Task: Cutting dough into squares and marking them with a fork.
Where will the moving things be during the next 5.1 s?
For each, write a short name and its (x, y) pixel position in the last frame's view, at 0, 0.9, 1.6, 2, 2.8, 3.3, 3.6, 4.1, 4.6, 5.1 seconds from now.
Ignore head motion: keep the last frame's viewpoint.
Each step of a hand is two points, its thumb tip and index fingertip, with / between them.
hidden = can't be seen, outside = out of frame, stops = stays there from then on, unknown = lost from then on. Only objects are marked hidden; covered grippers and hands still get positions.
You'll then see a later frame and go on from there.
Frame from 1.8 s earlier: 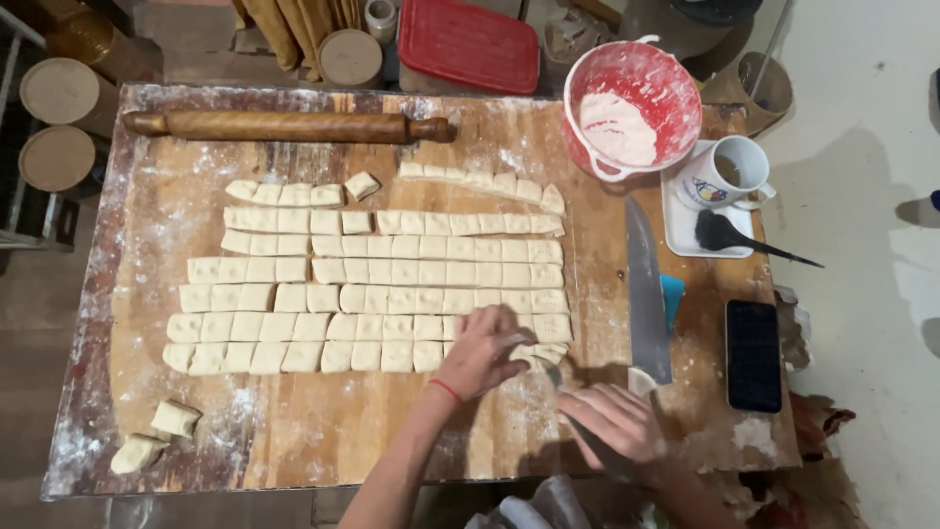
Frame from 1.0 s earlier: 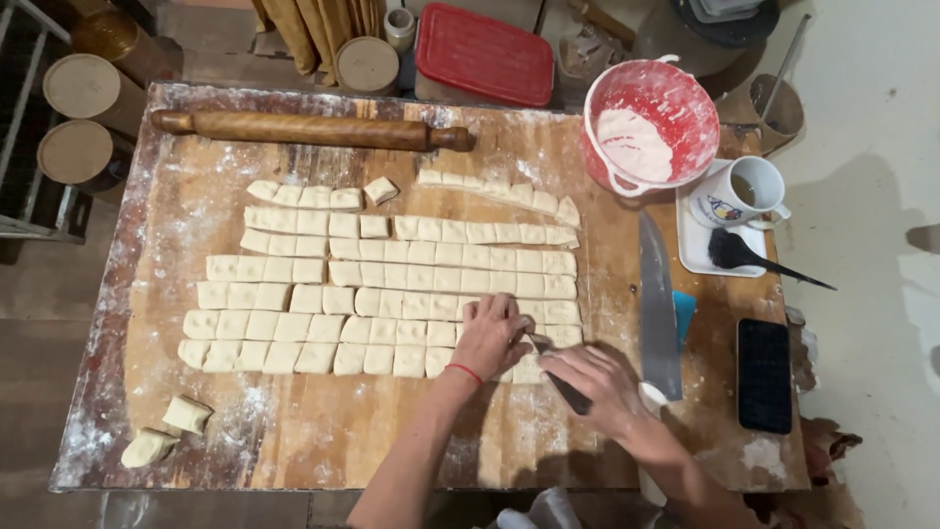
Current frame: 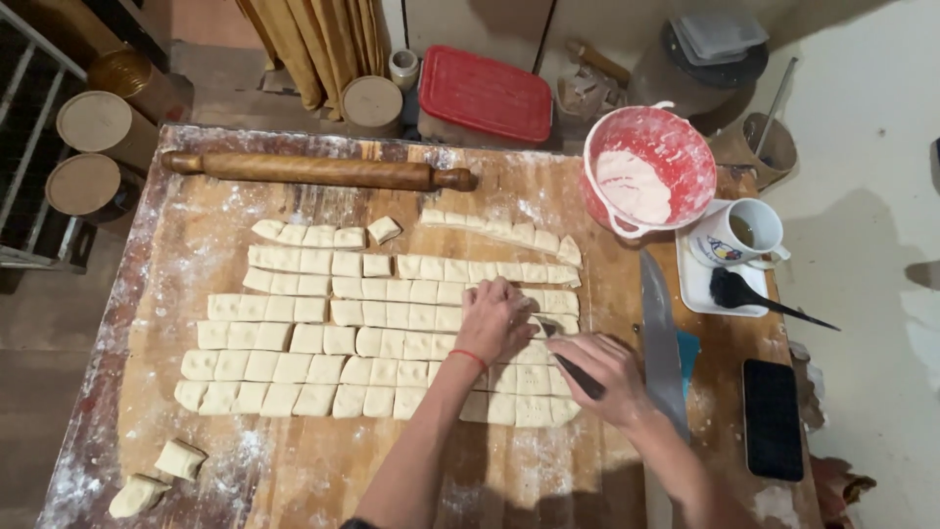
black-handled fork: (567, 360) (561, 327) (592, 275) (593, 237) (560, 229) (576, 214) (554, 214) (550, 192) (540, 201) (574, 209)
left hand: (534, 335)/(533, 314) (532, 305)/(530, 293) (538, 261)/(542, 250) (558, 230)/(560, 221) (529, 229)/(531, 212) (473, 225)/(476, 198) (478, 232)/(479, 197) (511, 226)/(509, 205) (507, 226)/(508, 207) (496, 230)/(494, 200)
right hand: (557, 361)/(548, 348) (559, 330)/(550, 315) (575, 272)/(570, 259) (581, 238)/(576, 227) (553, 233)/(550, 223) (558, 213)/(554, 206) (544, 210)/(538, 203) (537, 206)/(529, 194) (524, 213)/(519, 202) (562, 206)/(554, 202)

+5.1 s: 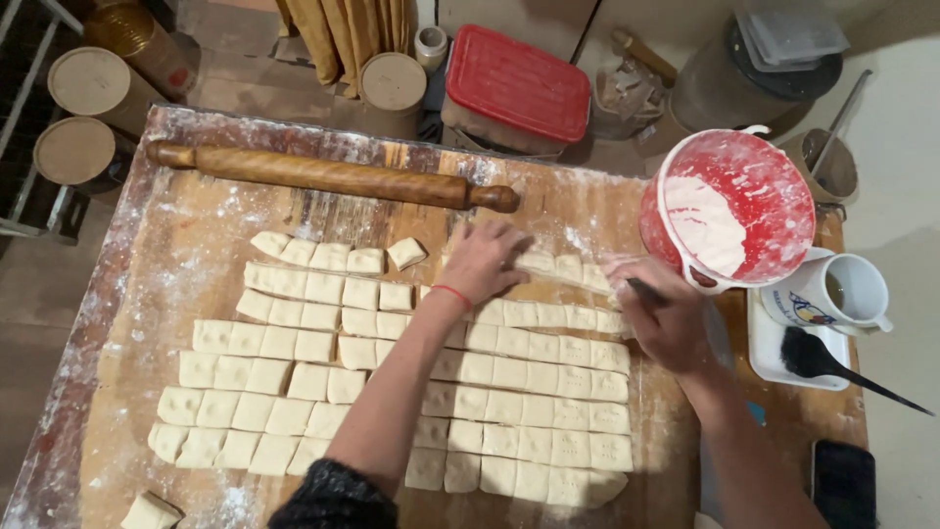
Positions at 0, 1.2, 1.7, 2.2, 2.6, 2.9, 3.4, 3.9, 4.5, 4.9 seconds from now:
black-handled fork: (636, 285) (539, 261) (557, 293) (535, 303) (534, 297) (544, 289) (574, 258) (564, 274) (546, 270) (521, 282)
left hand: (528, 280)/(530, 245) (504, 282)/(499, 251) (489, 287)/(495, 269) (503, 329)/(498, 268) (487, 324)/(478, 262) (486, 311)/(479, 263) (517, 269)/(517, 246) (525, 275)/(523, 258) (490, 275)/(486, 249) (489, 274)/(486, 254)
right hand: (621, 280)/(611, 272) (522, 273)/(524, 255) (555, 291)/(520, 265) (543, 304)/(511, 265) (546, 297)/(509, 264) (535, 284)/(514, 254) (554, 272)/(552, 257) (543, 292)/(542, 278) (522, 289)/(519, 274) (505, 299)/(503, 285)

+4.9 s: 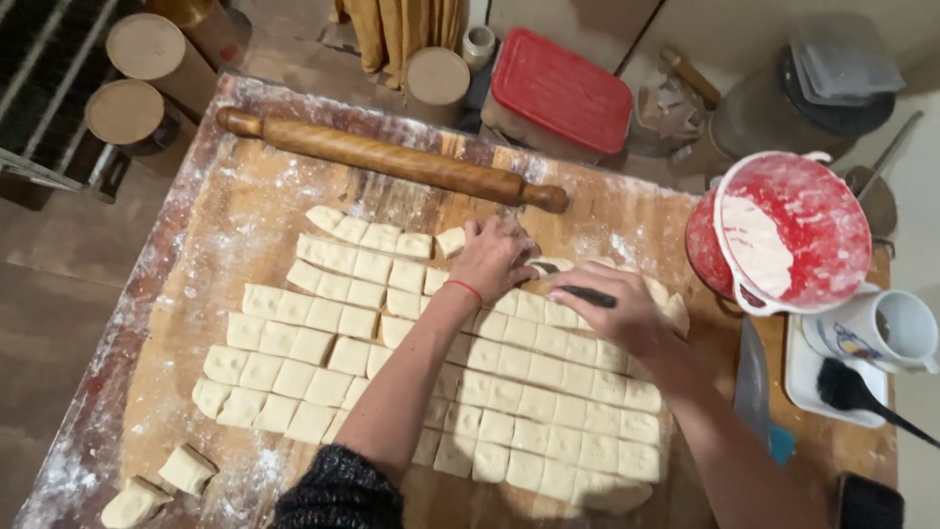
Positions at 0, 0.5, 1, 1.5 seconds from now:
black-handled fork: (574, 287) (570, 280) (560, 283) (669, 359)
left hand: (533, 275)/(532, 256) (507, 275)/(506, 251) (497, 276)/(500, 257) (591, 339)/(593, 314)
right hand: (555, 301)/(555, 287) (544, 293)/(543, 276) (542, 297)/(540, 284) (642, 364)/(638, 342)

